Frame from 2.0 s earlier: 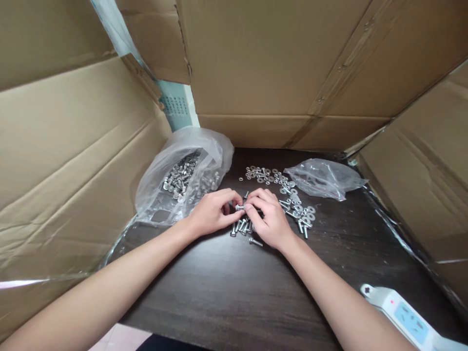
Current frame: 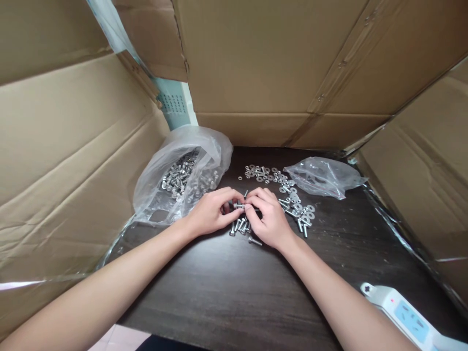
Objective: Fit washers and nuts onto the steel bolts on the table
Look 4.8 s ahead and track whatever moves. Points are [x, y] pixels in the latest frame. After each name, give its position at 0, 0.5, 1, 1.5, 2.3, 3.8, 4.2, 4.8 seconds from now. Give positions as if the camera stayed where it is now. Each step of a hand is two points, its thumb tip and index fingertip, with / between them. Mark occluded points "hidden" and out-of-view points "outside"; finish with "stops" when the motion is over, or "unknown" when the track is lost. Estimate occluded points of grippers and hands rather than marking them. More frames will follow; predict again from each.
right hand: [247, 204]/[243, 211] [247, 205]/[245, 213] [249, 202]/[248, 210] [250, 201]/[249, 210] [252, 203]/[245, 202] [265, 228]/[248, 229] [252, 208]/[245, 209] [252, 205]/[246, 211]

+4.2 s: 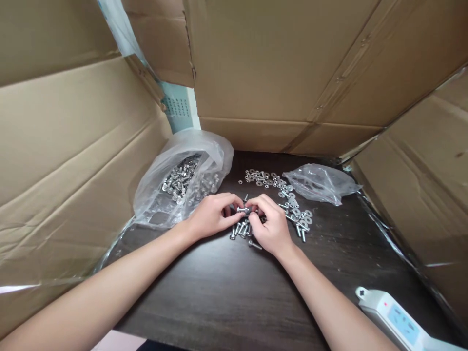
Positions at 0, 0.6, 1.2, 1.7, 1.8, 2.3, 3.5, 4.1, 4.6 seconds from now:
right hand: [254, 212]/[247, 213] [253, 209]/[248, 214] [248, 205]/[247, 216] stops

